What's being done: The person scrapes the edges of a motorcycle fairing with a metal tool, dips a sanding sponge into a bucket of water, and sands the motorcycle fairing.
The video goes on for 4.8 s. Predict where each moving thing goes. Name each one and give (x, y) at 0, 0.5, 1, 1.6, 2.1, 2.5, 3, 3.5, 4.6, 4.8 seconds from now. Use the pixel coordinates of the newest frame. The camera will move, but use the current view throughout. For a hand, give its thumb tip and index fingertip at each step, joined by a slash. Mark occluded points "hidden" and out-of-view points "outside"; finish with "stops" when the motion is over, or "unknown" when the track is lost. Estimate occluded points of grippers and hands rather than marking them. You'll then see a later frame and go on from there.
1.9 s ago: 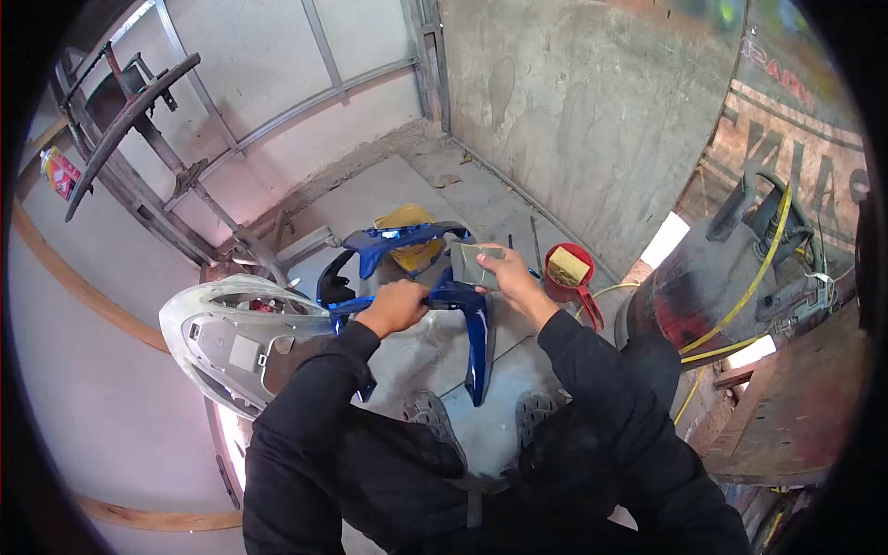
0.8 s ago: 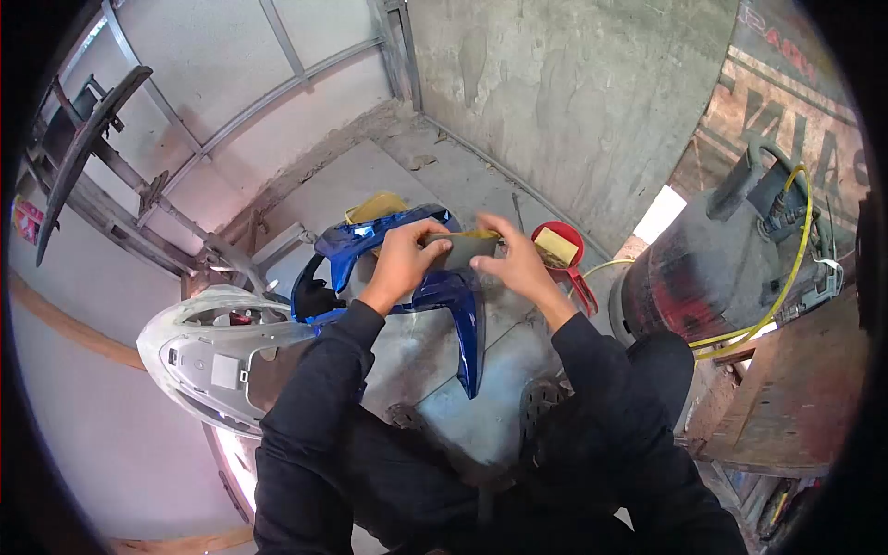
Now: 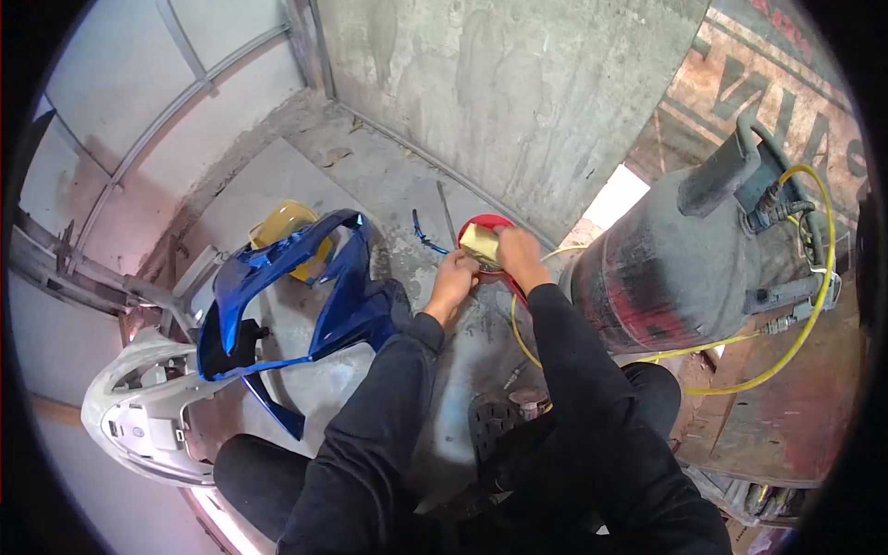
blue motorcycle fairing: (326, 294) (326, 294) (326, 294) (326, 294) (326, 294) (326, 294) (332, 290) (319, 266) (256, 201) (258, 200)
gray sandpaper sheet with yellow backing: (479, 265) (488, 255) (494, 248) (490, 238) (472, 211) (379, 261) (349, 327) (310, 340) (230, 252) (189, 332)
left hand: (474, 261)/(475, 255) (482, 254)/(471, 239) (494, 261)/(475, 237) (491, 250)/(480, 235) (468, 265)/(451, 238) (341, 355)/(303, 311) (323, 367)/(306, 347) (299, 367)/(272, 341) (210, 359)/(187, 364) (213, 356)/(190, 364)
right hand: (500, 238)/(498, 233) (490, 237)/(490, 240) (483, 239)/(485, 242) (488, 238)/(489, 238) (469, 202)/(465, 203) (375, 269)/(371, 256) (365, 345)/(344, 317) (330, 359)/(300, 331) (210, 318)/(183, 289) (193, 398)/(165, 376)

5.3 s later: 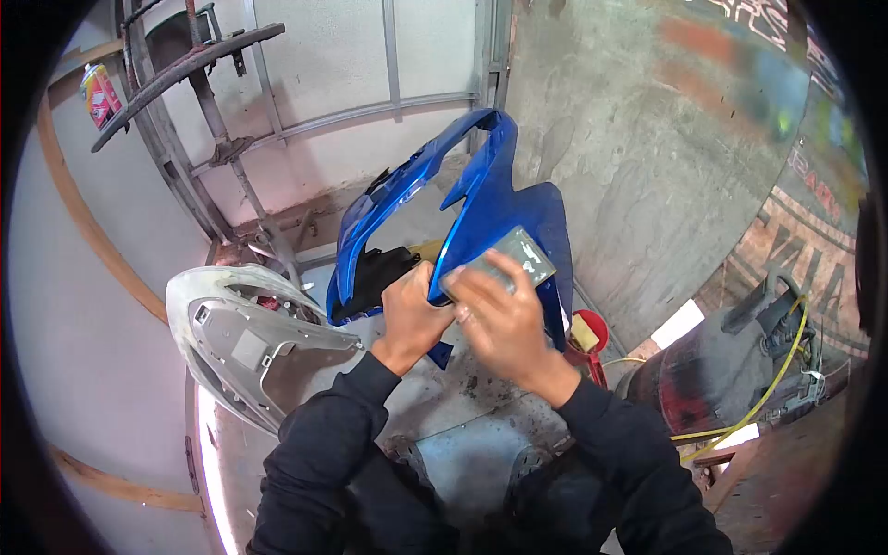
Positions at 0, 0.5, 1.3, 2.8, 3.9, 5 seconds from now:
gray sandpaper sheet with yellow backing: (513, 261) (538, 251) (514, 267) (537, 256) (574, 247) (506, 263)
left hand: (461, 289)/(438, 283) (461, 303)/(434, 292) (465, 300)/(438, 289) (452, 307)/(417, 301) (443, 313)/(412, 305) (448, 303)/(417, 298)
right hand: (465, 305)/(458, 281) (479, 296)/(471, 270) (468, 310)/(460, 283) (492, 291)/(485, 267) (534, 260)/(532, 241) (461, 307)/(452, 285)

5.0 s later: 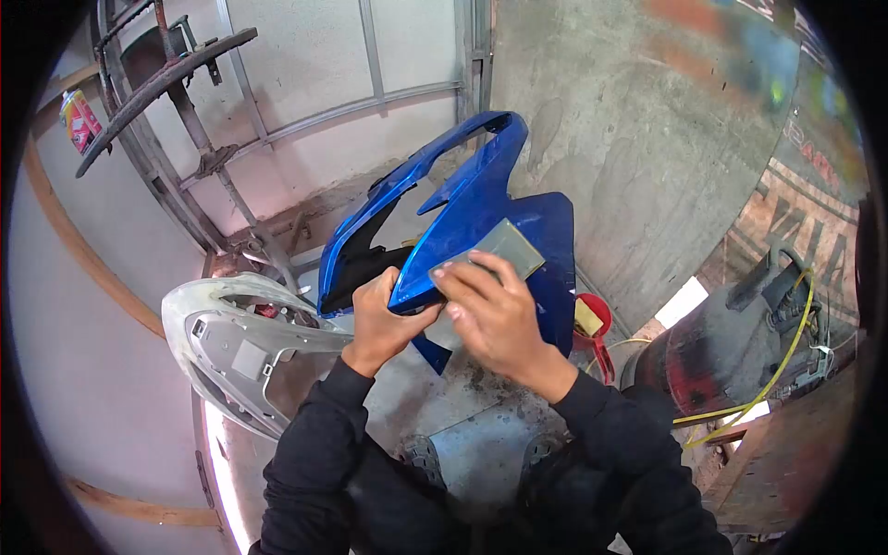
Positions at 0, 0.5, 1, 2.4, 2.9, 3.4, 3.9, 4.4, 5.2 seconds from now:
gray sandpaper sheet with yellow backing: (499, 254) (530, 240) (487, 255) (522, 236) (537, 237) (571, 229) (573, 228) (547, 228) (534, 239)
left hand: (442, 299)/(410, 296) (443, 298)/(416, 290) (443, 290)/(416, 280) (440, 296)/(406, 293) (428, 305)/(391, 303) (428, 307)/(394, 298) (428, 305)/(393, 298) (419, 301)/(383, 291) (419, 302)/(388, 289)
right hand: (455, 303)/(444, 281) (482, 270)/(475, 248) (440, 307)/(433, 282) (481, 276)/(472, 251) (496, 280)/(484, 256) (532, 247)/(522, 231) (541, 240)/(533, 219) (525, 261)/(513, 235) (507, 275)/(495, 251)

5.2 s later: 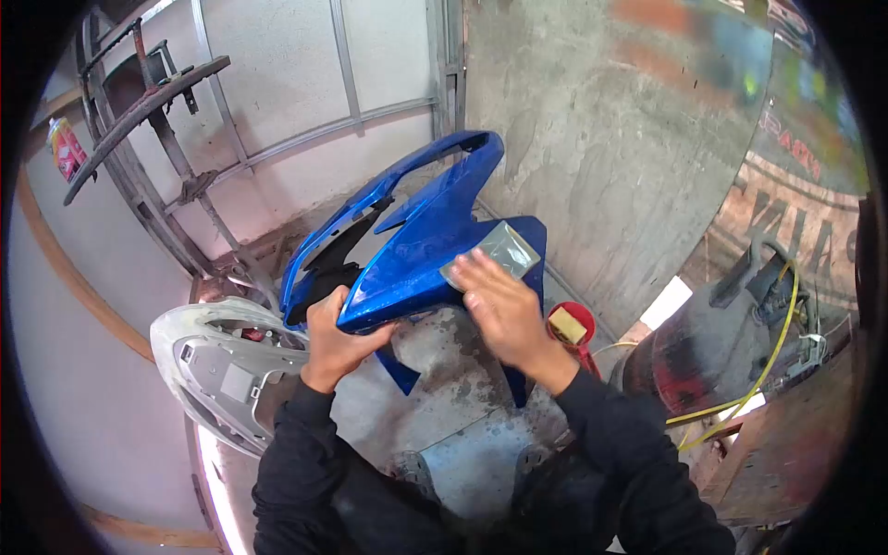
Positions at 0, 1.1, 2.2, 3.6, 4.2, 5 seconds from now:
gray sandpaper sheet with yellow backing: (499, 255) (500, 252) (477, 250) (482, 254) (484, 254) (448, 275)
left hand: (392, 323)/(361, 311) (404, 318)/(370, 313) (414, 301)/(391, 278) (419, 304)/(391, 291) stops
right hand: (474, 292)/(462, 269) (466, 280)/(455, 257) (427, 288)/(424, 261) (433, 294)/(427, 270) (432, 297)/(427, 271) (408, 324)/(400, 302)

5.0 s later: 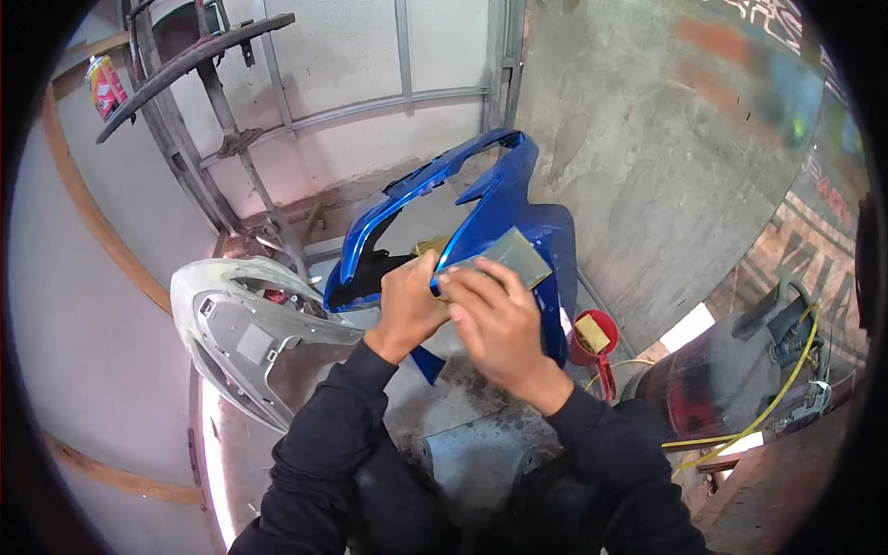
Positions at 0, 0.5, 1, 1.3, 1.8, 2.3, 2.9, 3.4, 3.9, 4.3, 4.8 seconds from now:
blue motorcycle fairing: (472, 232) (474, 230) (478, 224) (479, 227) (479, 227) (478, 222) (483, 221) (481, 224) (481, 217) stops
gray sandpaper sheet with yellow backing: (508, 262) (526, 256) (542, 253) (530, 263) (516, 266) (543, 246) (550, 245) (547, 251) (513, 265) (547, 245) (558, 240)
right hand: (459, 306)/(455, 283) (466, 298)/(462, 272) (488, 280)/(486, 259) (481, 302)/(471, 271) (474, 312)/(458, 282) (502, 287)/(493, 254) (498, 291)/(486, 259) (494, 292)/(486, 263) (469, 315)/(455, 284) (503, 292)/(489, 262) (513, 280)/(502, 254)

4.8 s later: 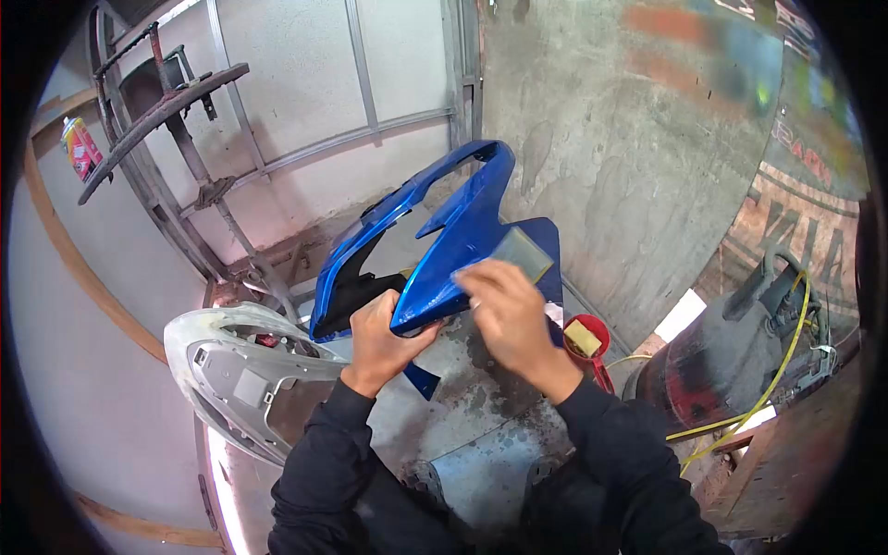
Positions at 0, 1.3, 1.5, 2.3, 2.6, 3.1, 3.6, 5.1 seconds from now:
gray sandpaper sheet with yellow backing: (519, 258) (513, 264) (534, 257) (548, 256) (535, 258) (497, 275) (473, 288) (488, 281)
right hand: (479, 303)/(465, 279) (475, 313)/(459, 286) (493, 285)/(483, 262) (512, 279)/(501, 257) (497, 289)/(488, 266) (455, 326)/(442, 300) (430, 346)/(415, 321) (440, 336)/(430, 309)

